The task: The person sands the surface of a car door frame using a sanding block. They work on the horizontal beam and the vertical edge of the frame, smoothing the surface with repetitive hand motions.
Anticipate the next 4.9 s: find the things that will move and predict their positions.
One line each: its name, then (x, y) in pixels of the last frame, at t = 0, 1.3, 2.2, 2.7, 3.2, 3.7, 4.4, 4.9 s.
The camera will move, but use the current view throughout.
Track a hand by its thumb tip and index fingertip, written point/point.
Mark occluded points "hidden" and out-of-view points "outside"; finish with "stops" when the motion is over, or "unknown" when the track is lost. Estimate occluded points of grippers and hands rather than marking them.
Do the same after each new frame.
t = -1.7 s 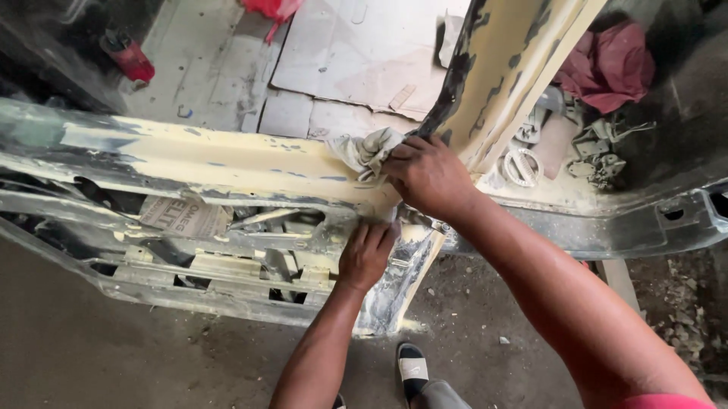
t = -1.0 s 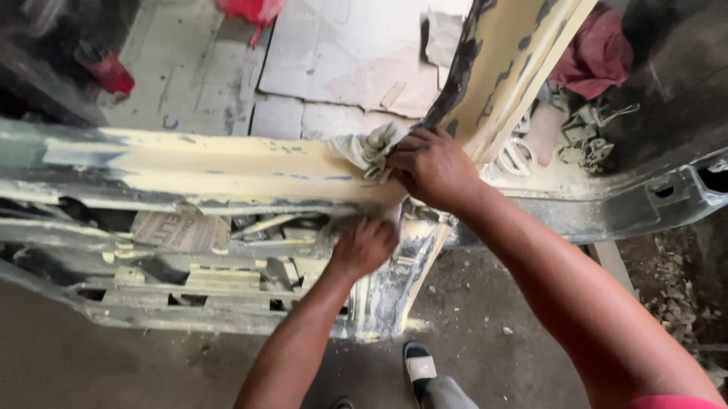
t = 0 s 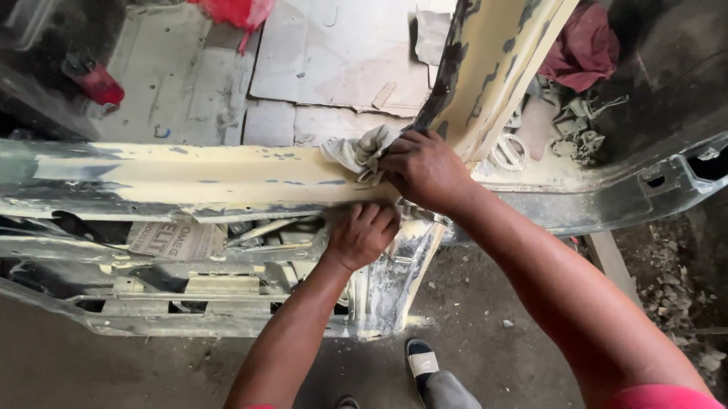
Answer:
white cloth rag: (362, 155) (365, 153) (383, 154) (467, 212) (438, 208) (449, 238) (416, 257) (418, 256)
reddish sandpaper block: hidden (385, 217) (382, 198) (385, 212) (382, 213) (380, 214) (381, 227) (386, 210)
left hand: (388, 237)/(391, 223) (388, 246)/(392, 232) (384, 231)/(392, 213) (384, 243)/(390, 232) (382, 258)/(390, 247) (383, 234)/(391, 216) (388, 250)/(393, 237) (388, 234)/(396, 212)
right hand: (391, 178)/(384, 169) (390, 180)/(382, 168) (410, 184)/(412, 175) (526, 205)/(513, 192) (438, 225)/(450, 207) (451, 248)/(457, 235) (417, 257)/(420, 254) (417, 256)/(422, 255)

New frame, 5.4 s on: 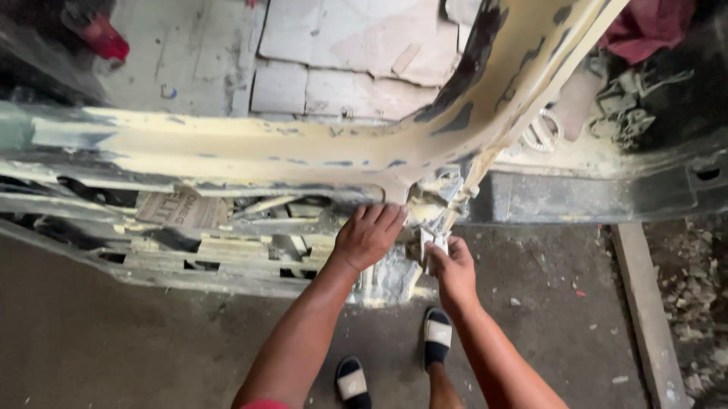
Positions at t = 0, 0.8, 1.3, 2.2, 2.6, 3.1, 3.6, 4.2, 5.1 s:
white cloth rag: (433, 243) (432, 240) (431, 245) (429, 248) (432, 254) (433, 246) (436, 248) (472, 242) (522, 221)
reddish sandpaper block: (394, 201) (391, 206) (400, 188) (396, 196) (396, 203) (392, 213) (393, 199) (370, 160) (512, 139)
left hand: (397, 224)/(405, 205) (391, 236)/(401, 220) (398, 208)/(409, 188) (389, 220)/(401, 200) (391, 222)/(402, 202) (385, 239)/(394, 227) (386, 214)/(403, 194) (371, 174)/(386, 153) (516, 160)/(520, 127)
right hand: (432, 242)/(437, 242) (432, 244)/(438, 242) (431, 243)/(436, 242) (426, 249)/(431, 246) (428, 249)/(434, 246) (432, 248)/(438, 246) (435, 245)/(441, 243) (470, 245)/(476, 242) (518, 221)/(523, 210)

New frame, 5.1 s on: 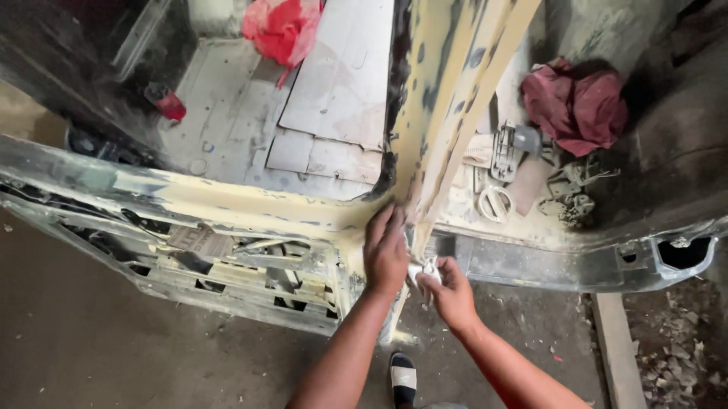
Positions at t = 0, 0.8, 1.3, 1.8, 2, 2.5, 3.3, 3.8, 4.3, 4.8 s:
white cloth rag: (425, 273) (433, 223) (434, 207) (355, 213) (340, 211) (325, 206) (265, 209) (262, 208) (276, 204) (256, 211)
reddish sandpaper block: (394, 211) (399, 182) (357, 219) (326, 216) (185, 200) (159, 190) (234, 201) (220, 204) (136, 184) (62, 176)
left hand: (398, 227)/(397, 204) (406, 203)/(400, 178) (355, 237)/(365, 212) (356, 253)/(339, 219) (232, 222)/(196, 191) (205, 211)/(173, 181) (249, 225)/(250, 201) (226, 232)/(228, 201) (139, 194)/(143, 182) (57, 184)/(59, 172)
right hand: (422, 272)/(428, 264) (430, 228)/(442, 221) (432, 216)/(446, 207) (353, 235)/(351, 218) (334, 233)/(330, 218) (320, 228)/(315, 215) (270, 221)/(269, 204) (264, 223)/(256, 205) (273, 225)/(269, 205) (265, 225)/(263, 213)

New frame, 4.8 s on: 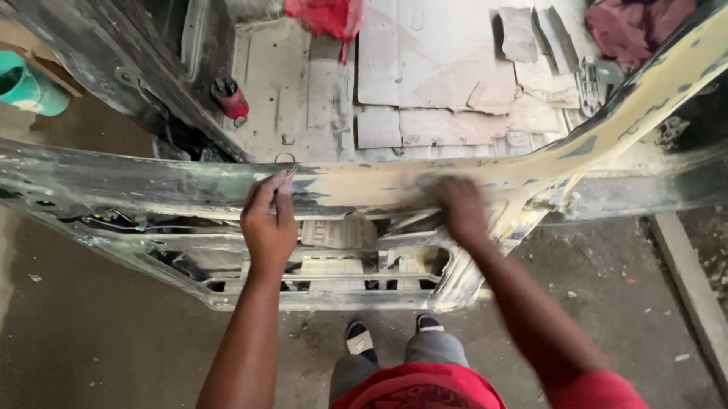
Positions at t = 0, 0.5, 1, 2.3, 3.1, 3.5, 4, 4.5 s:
white cloth rag: (430, 189) (463, 183) (498, 178) (378, 241) (341, 203) (302, 194) (364, 168) (377, 173)
reddish sandpaper block: (287, 178) (282, 200) (263, 213) (363, 235) (466, 209) (463, 202) (402, 203) (384, 206)
left hand: (283, 188)/(283, 174) (280, 205)/(279, 192) (257, 216)/(257, 204) (357, 218)/(362, 209) (345, 200)/(342, 188) (306, 187)/(293, 176) (362, 173)/(368, 159) (367, 182)/(377, 168)
right hand: (447, 200)/(438, 189) (282, 207)/(286, 202) (510, 186)/(505, 179) (371, 250)/(369, 220) (476, 201)/(477, 205) (472, 199)/(472, 198) (421, 199)/(423, 199) (399, 202)/(402, 201)

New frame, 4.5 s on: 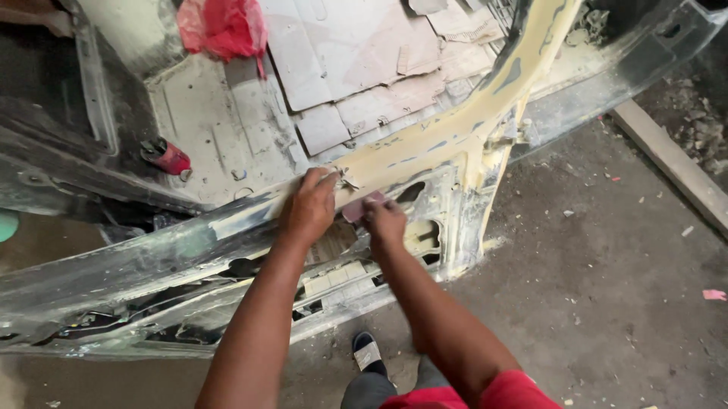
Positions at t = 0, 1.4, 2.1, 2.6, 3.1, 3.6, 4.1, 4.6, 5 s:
white cloth rag: (339, 181) (329, 185) (326, 190) (321, 193) (321, 195) (320, 197) (318, 192) stops
reddish sandpaper block: (362, 208) (421, 186) (341, 223) (341, 221) (326, 237) (332, 232) (336, 224) (341, 220) (324, 225)
left hand: (332, 192)/(338, 176) (324, 195)/(324, 180) (322, 200)/(323, 183) (316, 204)/(317, 187) stops
right hand: (374, 199)/(377, 196) (424, 179)/(427, 174) (346, 217)/(350, 218) (350, 213)/(351, 213) (321, 231)/(322, 229) (333, 228)/(331, 229) (343, 218)/(344, 220) (352, 210)/(353, 209) (314, 230)/(321, 223)

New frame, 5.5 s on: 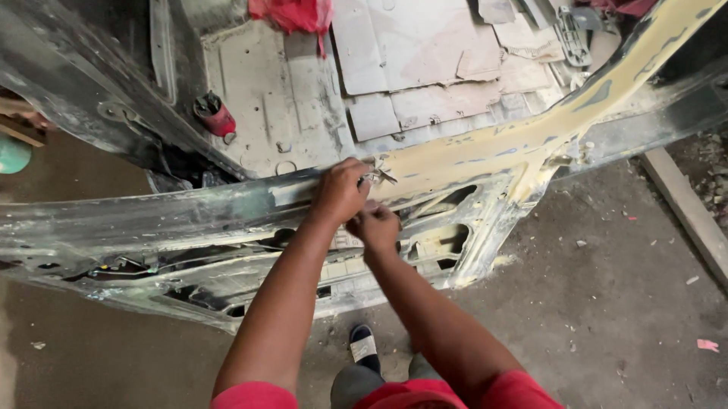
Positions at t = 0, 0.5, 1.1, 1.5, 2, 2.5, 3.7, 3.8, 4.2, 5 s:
white cloth rag: (377, 173) (378, 173) (374, 171) (371, 173) (399, 166) (412, 159) stops
reddish sandpaper block: (371, 208) (368, 216) (431, 185) (484, 176) (461, 180) (503, 166) (486, 171) (491, 170) (496, 168) (512, 173)
left hand: (368, 184)/(370, 172) (370, 183)/(373, 169) (369, 182)/(371, 169) (366, 182)/(369, 169) (390, 180)/(395, 165) (405, 170)/(408, 156) stops
right hand: (357, 206)/(361, 209) (367, 217)/(368, 213) (438, 185)/(438, 182) (480, 173)/(481, 171) (465, 179)/(464, 177) (508, 164)/(508, 164) (484, 171)/(482, 179) (495, 170)/(490, 174) (496, 167)/(492, 169) (511, 174)/(517, 175)

